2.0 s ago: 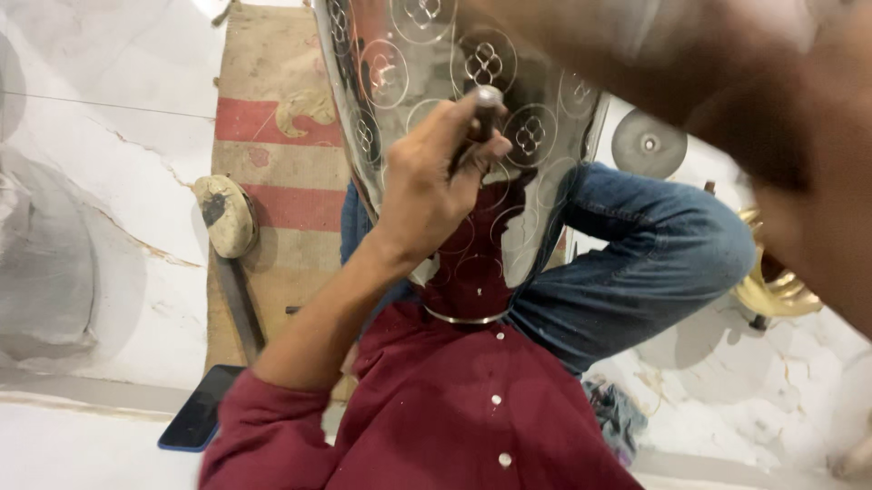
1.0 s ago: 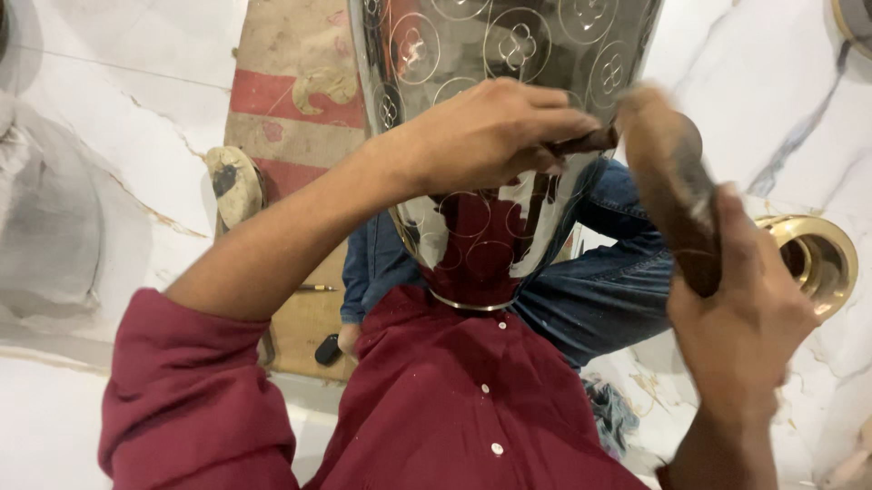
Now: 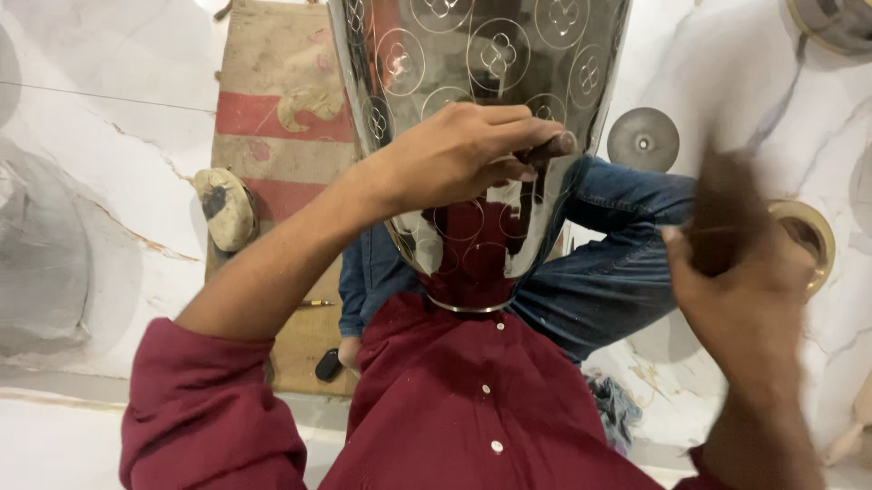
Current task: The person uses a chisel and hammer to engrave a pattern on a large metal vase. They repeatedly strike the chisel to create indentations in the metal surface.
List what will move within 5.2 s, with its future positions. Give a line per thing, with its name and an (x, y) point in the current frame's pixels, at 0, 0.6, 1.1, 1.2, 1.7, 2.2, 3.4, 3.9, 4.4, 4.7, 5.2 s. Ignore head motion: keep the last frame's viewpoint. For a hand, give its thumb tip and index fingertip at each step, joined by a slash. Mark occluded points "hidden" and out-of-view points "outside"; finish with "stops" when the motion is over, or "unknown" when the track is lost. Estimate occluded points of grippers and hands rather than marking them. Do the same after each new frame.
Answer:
small metal chisel: (548, 150) (441, 201) (455, 161) (454, 163) (475, 171) (558, 159) (575, 154) (546, 132) (454, 150) stops
flat wooden mallet stick: (726, 204) (597, 165) (659, 107) (645, 98) (643, 157) (721, 206) (735, 248) (688, 165) (591, 126) (498, 207) (636, 103)
left hand: (524, 177)/(565, 130) (457, 183)/(450, 178) (483, 163)/(456, 140) (484, 164)/(455, 143) (505, 169)/(490, 152) (535, 181)/(578, 151) (541, 178)/(599, 141) (531, 160)/(564, 107) (485, 163)/(468, 151) (464, 183)/(450, 171) (483, 162)/(453, 142)
right hand: (671, 237)/(693, 191) (621, 204)/(499, 159) (719, 141)/(619, 68) (665, 130)/(570, 62) (711, 182)/(610, 116) (681, 244)/(708, 202) (648, 255)/(718, 230) (708, 221)/(745, 172) (681, 168)/(565, 97) (542, 211)/(412, 159) (707, 154)/(592, 91)

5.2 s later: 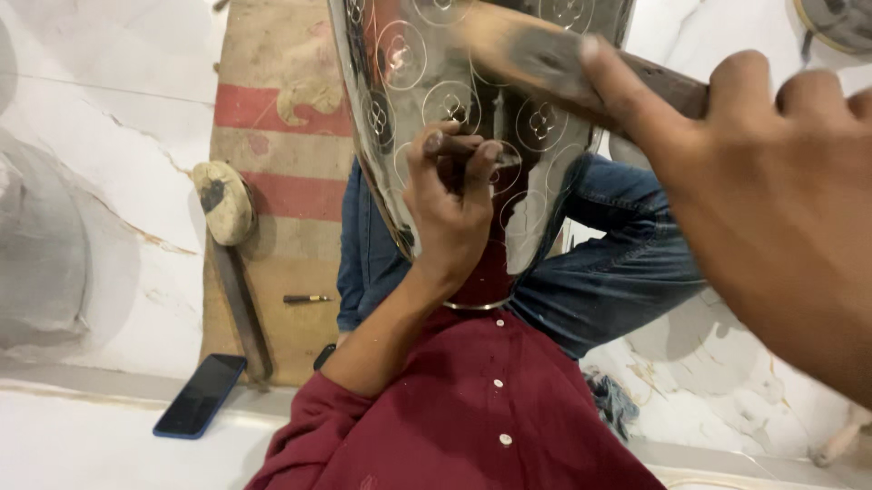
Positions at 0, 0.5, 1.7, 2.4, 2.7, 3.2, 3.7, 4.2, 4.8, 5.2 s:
large engraved metal vase: (477, 98) (477, 98) (477, 98) (477, 98) (477, 98) (483, 84) (493, 118) (496, 101) stops
small metal chisel: (455, 146) hidden (546, 142) (576, 196) (470, 174) (338, 146) (352, 156) (404, 159) (484, 162) (550, 164)
flat wooden mallet stick: (640, 93) (538, 139) (740, 173) (619, 250) (589, 227) (573, 238) (571, 243) (630, 254) (770, 254) (675, 257)
left hand: (481, 155)/(451, 133) (463, 164)/(434, 135) (537, 169)/(563, 125) (550, 184)/(579, 178) unknown
right hand: (713, 147)/(595, 80) (587, 166)/(464, 94) (702, 223)/(741, 152) (592, 291)/(671, 264) (561, 277)/(620, 225) (547, 240)/(577, 197) (558, 223)/(572, 188) (595, 256)/(640, 225) (673, 267)/(749, 251) (613, 281)/(688, 239)

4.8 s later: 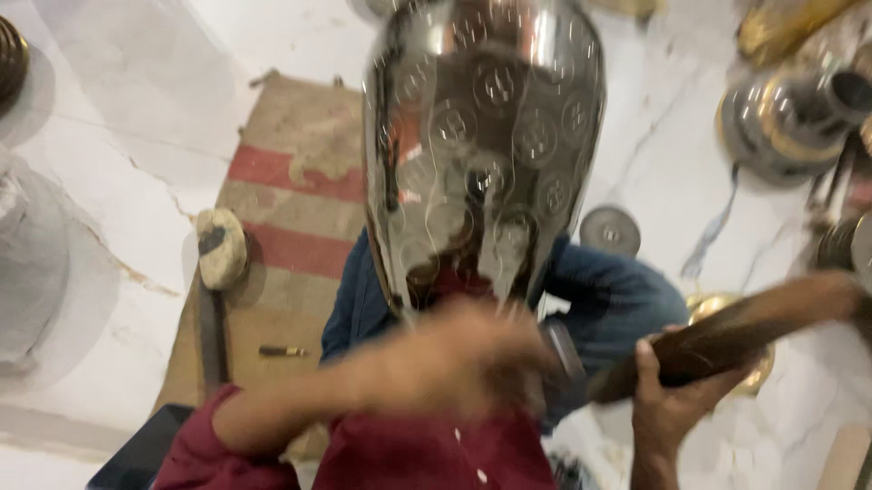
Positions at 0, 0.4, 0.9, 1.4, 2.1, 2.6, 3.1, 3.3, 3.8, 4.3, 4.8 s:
small metal chisel: (464, 225) (524, 232) (537, 263) (439, 283) (518, 224) (541, 256) (540, 252) (529, 240) (444, 251) (434, 246) (437, 267)
flat wooden mallet stick: (722, 338) (638, 334) (726, 339) (584, 280) (666, 314) (570, 323) (627, 309) (664, 293) (584, 235) (606, 220) (571, 234)
left hand: (501, 381)/(531, 364) (512, 267)/(540, 220) (503, 275)/(558, 259) (462, 260)/(453, 246) (517, 251)/(548, 224) (518, 274)/(565, 252) (522, 269)/(564, 243) (512, 259)/(548, 230) (473, 249)/(456, 234) (463, 249)/(442, 233) (462, 248)/(440, 239)
right hand: (636, 344)/(704, 333) (580, 354)/(649, 317) (640, 336)/(670, 325) (647, 302)/(552, 248) (634, 350)/(675, 288) (565, 361)/(607, 315) (604, 339)/(658, 306) (627, 329)/(673, 268) (653, 282)/(556, 212) (636, 248)/(557, 188) (583, 247)/(477, 190)

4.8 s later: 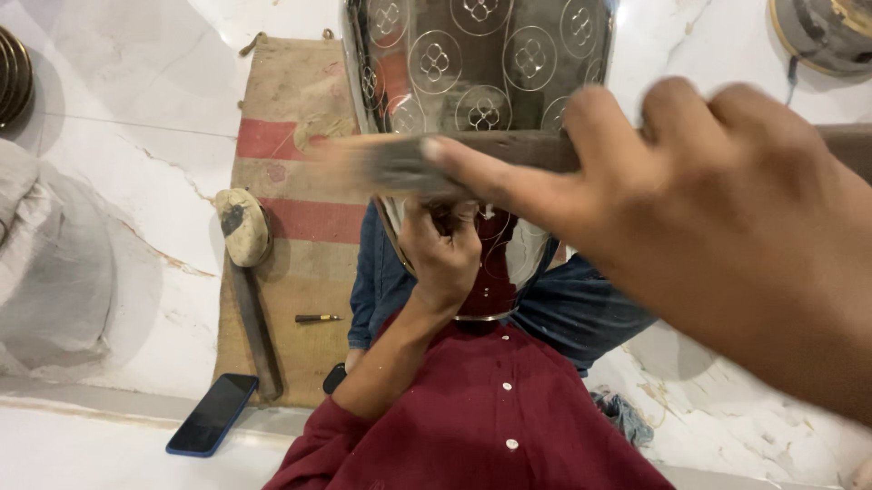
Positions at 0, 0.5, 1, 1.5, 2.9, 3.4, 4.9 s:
small metal chisel: (444, 218) (461, 178) (486, 170) (552, 190) (544, 196) (519, 194) (451, 212)
flat wooden mallet stick: (572, 157) (628, 120) (647, 151) (654, 235) (655, 234) (713, 197) (565, 185)
left hand: (469, 194)/(444, 187) (489, 184)/(475, 169) (501, 189)/(503, 158) (532, 206)/(574, 177) (520, 217)/(564, 184) (509, 216)/(531, 181) (477, 212)/(465, 194)
right hand: (589, 172)/(456, 120) (667, 174)/(630, 78) (699, 199)/(635, 131) (651, 270)/(676, 236) (655, 264)/(680, 252) (660, 249)/(689, 203) (612, 206)/(533, 148)

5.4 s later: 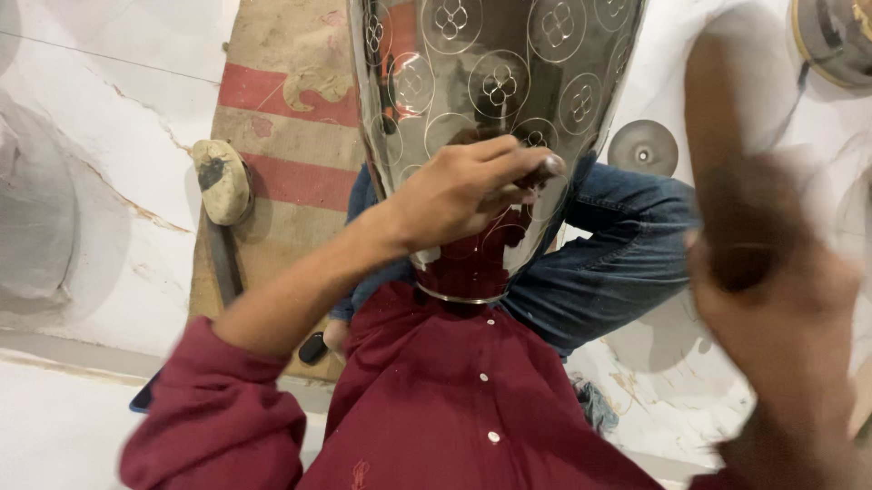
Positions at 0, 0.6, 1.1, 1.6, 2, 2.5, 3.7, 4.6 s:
small metal chisel: (537, 176) (569, 232) (564, 170) (573, 195) (545, 159) (478, 149) (442, 193) (447, 184)
flat wooden mallet stick: (736, 191) (621, 279) (622, 251) (652, 248) (730, 197) (655, 156) (629, 140) (653, 161)
left hand: (531, 199)/(555, 160) (538, 238)/(594, 235) (537, 195)/(596, 155) (534, 208)/(599, 190) (527, 184)/(567, 140) (499, 170)/(492, 127) (475, 182)/(442, 166) (476, 173)/(462, 150)
right hand: (704, 252)/(701, 186) (593, 304)/(641, 287) (582, 300)/(648, 249) (638, 279)/(728, 249) (688, 245)/(732, 216) (741, 196)/(649, 98) (675, 177)/(587, 108) (674, 170)/(535, 100)

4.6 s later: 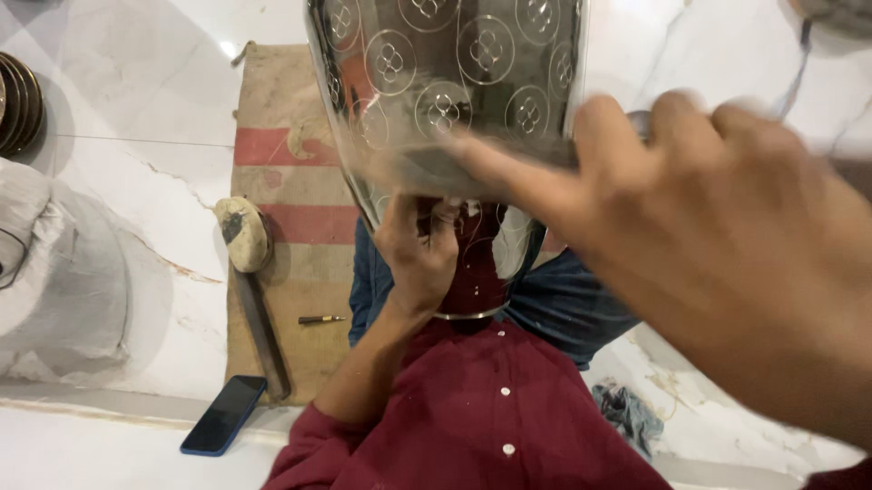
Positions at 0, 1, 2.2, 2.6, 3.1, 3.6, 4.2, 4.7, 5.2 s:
large engraved metal vase: (447, 112) (447, 112) (451, 108) (458, 96) (458, 89) (440, 96) stops
small metal chisel: (428, 211) (525, 178) (306, 137) (326, 125) (314, 134) (439, 114) (530, 148) (449, 136) hidden
flat wooden mallet stick: (572, 170) (718, 206) (615, 208) (593, 213) (604, 211) (732, 203) (683, 222) (612, 109) (429, 147)
left hand: (452, 197)/(436, 179) (511, 208)/(534, 170) (284, 94)/(297, 87) (315, 95)/(343, 77) (300, 98)/(307, 84) (457, 142)/(458, 83) (507, 177)/(551, 127) (472, 153)/(462, 122) (437, 168)/(410, 149)
right hand: (597, 174)/(458, 137) (645, 248)/(674, 198) (570, 226)/(621, 176) (571, 213)/(598, 170) (583, 208)/(613, 171) (643, 248)/(707, 201) (679, 248)/(707, 188) (669, 171)/(621, 117) (531, 164)/(410, 104)

